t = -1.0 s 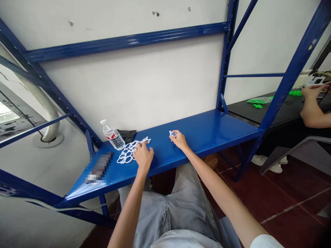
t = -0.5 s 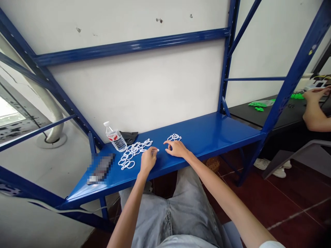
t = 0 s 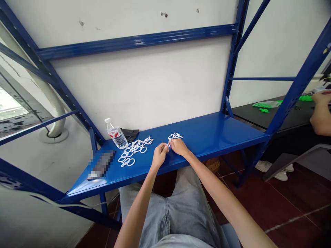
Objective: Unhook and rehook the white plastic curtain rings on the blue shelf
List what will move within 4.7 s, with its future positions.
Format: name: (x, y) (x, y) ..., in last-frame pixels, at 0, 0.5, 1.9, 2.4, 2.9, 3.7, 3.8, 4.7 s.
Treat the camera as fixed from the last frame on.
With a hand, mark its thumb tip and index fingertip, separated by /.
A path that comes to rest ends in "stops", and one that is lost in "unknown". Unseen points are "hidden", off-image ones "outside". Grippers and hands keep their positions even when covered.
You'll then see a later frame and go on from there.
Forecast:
white plastic curtain ring: (169, 145) (171, 138) hidden hidden hidden hidden hidden hidden
white plastic curtain ring: (130, 163) (130, 163) (130, 163) (131, 159) (167, 147) (166, 147) (166, 147) hidden
white plastic curtain ring: hidden hidden hidden hidden (119, 168) (119, 168) (119, 168) (160, 152)
left hand: (168, 144)/(169, 148) (149, 150)/(149, 152) (168, 146)/(171, 146) (135, 159)/(134, 162) (167, 152)/(170, 154) (169, 151)/(169, 152) (169, 151)/(170, 152) (161, 152)/(161, 155)
right hand: (170, 142)/(169, 146) (173, 139)/(172, 134) (168, 141)/(169, 145) (176, 136)/(174, 132) (167, 146)/(165, 147) (168, 144)/(168, 149) (168, 143)/(168, 147) (167, 151)/(162, 145)

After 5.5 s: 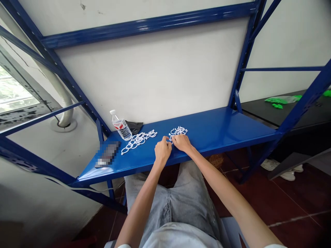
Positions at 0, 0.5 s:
left hand: (167, 142)/(169, 138) (154, 135)/(154, 135)
right hand: (172, 137)/(174, 143) (179, 133)/(181, 127)

